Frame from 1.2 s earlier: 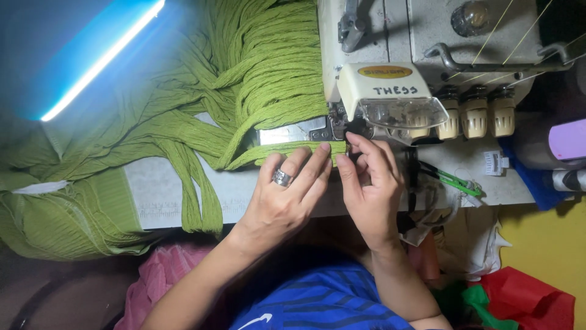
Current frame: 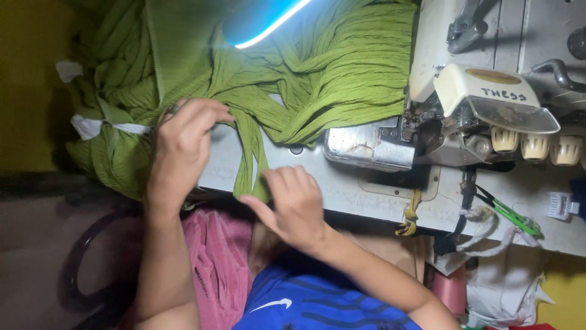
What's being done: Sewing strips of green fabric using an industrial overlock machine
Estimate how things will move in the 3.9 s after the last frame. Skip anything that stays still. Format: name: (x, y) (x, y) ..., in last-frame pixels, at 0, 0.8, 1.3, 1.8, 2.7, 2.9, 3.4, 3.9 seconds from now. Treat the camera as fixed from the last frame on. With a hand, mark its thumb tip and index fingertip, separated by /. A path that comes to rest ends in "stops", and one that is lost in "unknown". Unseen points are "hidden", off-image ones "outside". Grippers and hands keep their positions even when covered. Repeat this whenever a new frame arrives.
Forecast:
green fabric strip: (256, 147) (285, 148) (345, 175) (346, 174) (313, 178) (322, 165) (312, 170) (318, 146)
left hand: (202, 121)/(226, 121) (377, 212)/(382, 199) (473, 248)/(482, 244) (462, 253)/(438, 256) (417, 228)/(424, 216) (422, 228)/(417, 216) (415, 223)/(428, 208) (426, 166)/(434, 153)
right hand: (239, 200)/(263, 174) (408, 253)/(406, 237) (459, 250)/(476, 228) (479, 265)/(512, 233) (471, 236)/(468, 222) (425, 250)/(428, 232) (420, 220)/(428, 220) (410, 146)/(416, 151)

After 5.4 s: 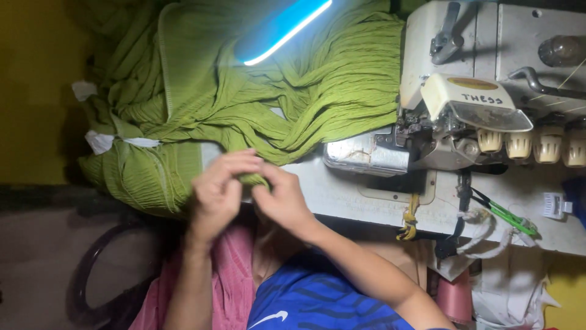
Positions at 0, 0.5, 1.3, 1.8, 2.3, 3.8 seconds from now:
green fabric strip: (240, 151) (294, 176) (314, 183) (314, 188) (311, 187) (290, 174)
left hand: (231, 178)/(260, 171) (374, 249)/(401, 236) (413, 225)/(418, 224) (430, 252)/(420, 240) (408, 238)/(403, 237) (396, 164)/(403, 143)
right hand: (261, 187)/(245, 169) (407, 259)/(393, 257) (424, 240)/(448, 231) (434, 248)/(442, 247) (420, 238)/(423, 238) (416, 175)/(416, 173)

